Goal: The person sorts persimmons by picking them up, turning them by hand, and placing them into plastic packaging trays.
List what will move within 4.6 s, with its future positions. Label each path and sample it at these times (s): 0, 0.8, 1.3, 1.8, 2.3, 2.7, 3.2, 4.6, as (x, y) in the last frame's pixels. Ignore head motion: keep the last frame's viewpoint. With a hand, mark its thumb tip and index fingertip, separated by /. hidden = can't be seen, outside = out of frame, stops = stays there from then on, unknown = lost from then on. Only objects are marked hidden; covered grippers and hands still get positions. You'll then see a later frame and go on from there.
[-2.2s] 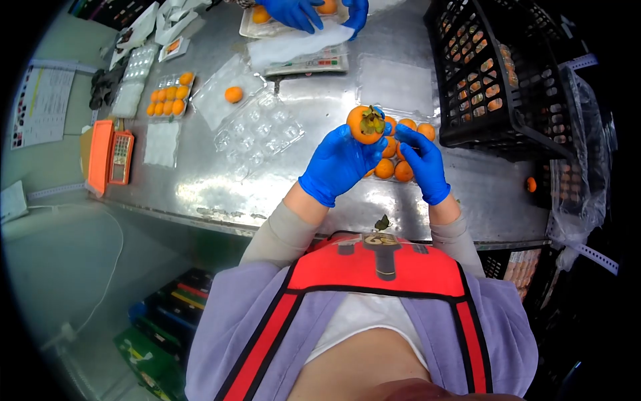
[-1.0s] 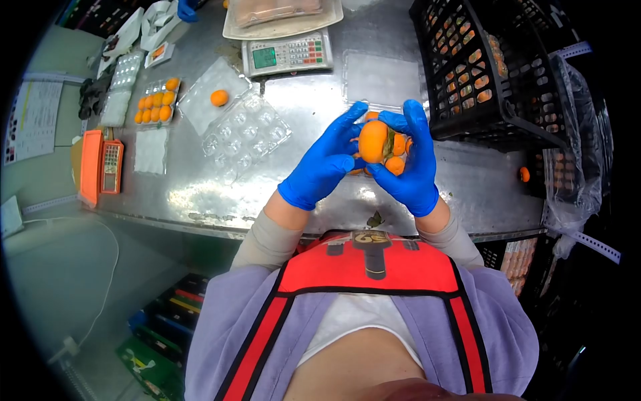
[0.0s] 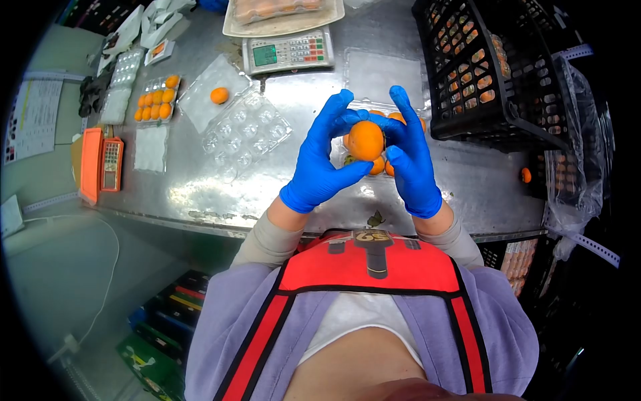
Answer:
orange persimmon with dark blemish: (366, 140) (240, 100) (253, 104) (253, 102) (253, 102) (253, 102) (254, 99) (344, 116)
orange persimmon: (219, 95) (219, 95) (219, 95) (219, 95) (225, 95) (236, 114) hidden (236, 118)
left hand: (369, 166)/(341, 95) (253, 102)/(227, 92) (261, 108)/(245, 93) (248, 98)/(227, 85) (234, 103)/(217, 88) (242, 123)/(229, 107) (260, 101)/(252, 90) (340, 128)/(327, 93)
right hand: (389, 151)/(400, 95) (397, 133)/(388, 120) (391, 139)/(383, 123) (392, 140)/(384, 126) (388, 143)/(378, 132) (383, 144)/(372, 133) (384, 144)/(373, 134) (350, 136)/(354, 96)

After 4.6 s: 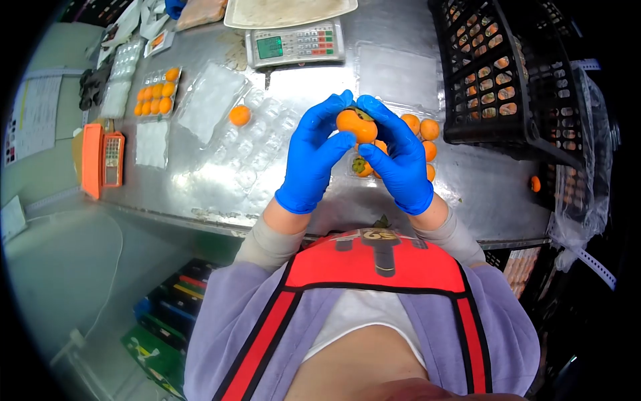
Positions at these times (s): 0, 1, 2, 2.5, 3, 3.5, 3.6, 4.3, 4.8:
orange persimmon: (387, 120) (387, 120) (387, 120) (387, 121) (378, 117) (351, 152) (344, 149) (342, 149) (340, 139)
left hand: (351, 140)/(338, 99) (353, 132)/(344, 105) (346, 149)/(350, 140) (351, 153)/(355, 145) (345, 155)/(344, 135) (360, 175)/(342, 123) (360, 175)/(337, 120) (342, 150)/(342, 119) (318, 124)/(356, 119)
right hand: (362, 149)/(368, 105) (362, 148)/(368, 109) (573, 168)/(578, 146) (394, 129)/(394, 106) (381, 128)/(388, 93) (366, 165)/(362, 112) (365, 163)/(362, 113) (345, 166)/(348, 119) (338, 165)/(351, 106)

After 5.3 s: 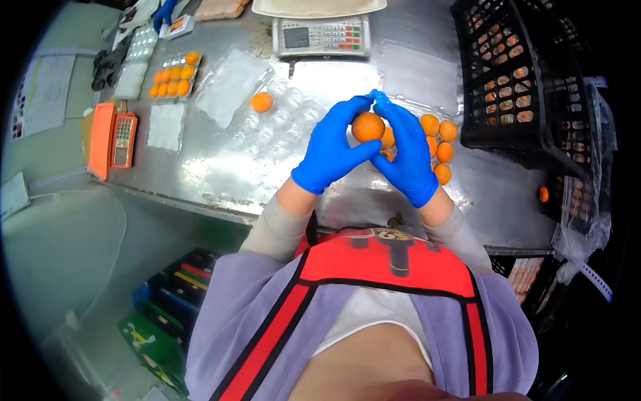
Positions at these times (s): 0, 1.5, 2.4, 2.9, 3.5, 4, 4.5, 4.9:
orange persimmon: (368, 127) (277, 89) stops
orange persimmon: hidden (393, 117) (388, 126) (386, 126) (391, 134) (387, 132) (387, 134) (376, 127)
left hand: (378, 144)/(366, 101) (390, 131)/(396, 108) (385, 122)/(387, 100) (376, 125)/(378, 98) (386, 153)/(396, 111) (386, 155)/(386, 104) (377, 129)/(380, 103) (381, 153)/(367, 96)
right hand: (370, 147)/(380, 99) (418, 143)/(423, 118) (383, 143)/(395, 104) (380, 145)/(393, 106) (383, 154)/(400, 115) (379, 154)/(405, 107) (383, 150)/(397, 116) (389, 154)/(413, 98)

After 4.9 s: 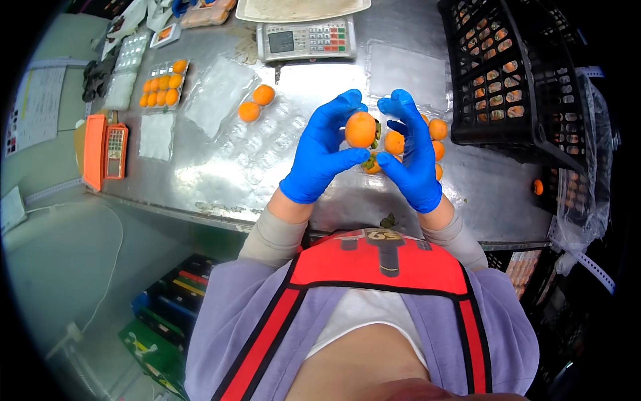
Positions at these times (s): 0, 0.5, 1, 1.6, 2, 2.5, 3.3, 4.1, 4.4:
orange persimmon: (362, 130) (369, 131) (370, 134) (369, 132) (365, 129) (365, 128) (361, 132) (359, 135) (334, 138)
left hand: (367, 157)/(350, 99) (367, 146)/(365, 106) (379, 151)/(370, 105) (379, 149)/(366, 96) (371, 143)/(363, 91) (372, 142)/(360, 88) (370, 144)/(361, 110) (356, 147)/(360, 115) (343, 154)/(336, 112)
right hand: (376, 157)/(398, 99) (369, 148)/(381, 110) (384, 129)/(373, 118) (389, 128)/(377, 118) (397, 116)/(392, 102) (381, 134)/(385, 106) (365, 147)/(382, 96) (372, 144)/(375, 105) (363, 159)/(371, 109)

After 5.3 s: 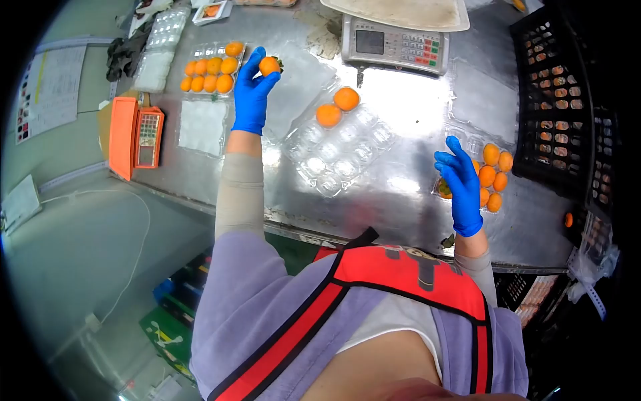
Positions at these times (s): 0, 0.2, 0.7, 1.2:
orange persimmon: (269, 67) (250, 61) (218, 46) hidden
left hand: (278, 75)/(260, 52) (258, 68)/(239, 49) (223, 48)/(216, 35) (222, 34)/(213, 19)
right hand: (446, 171)/(451, 143) (433, 166)/(437, 138) (434, 161)/(439, 137) (493, 168)/(500, 152)

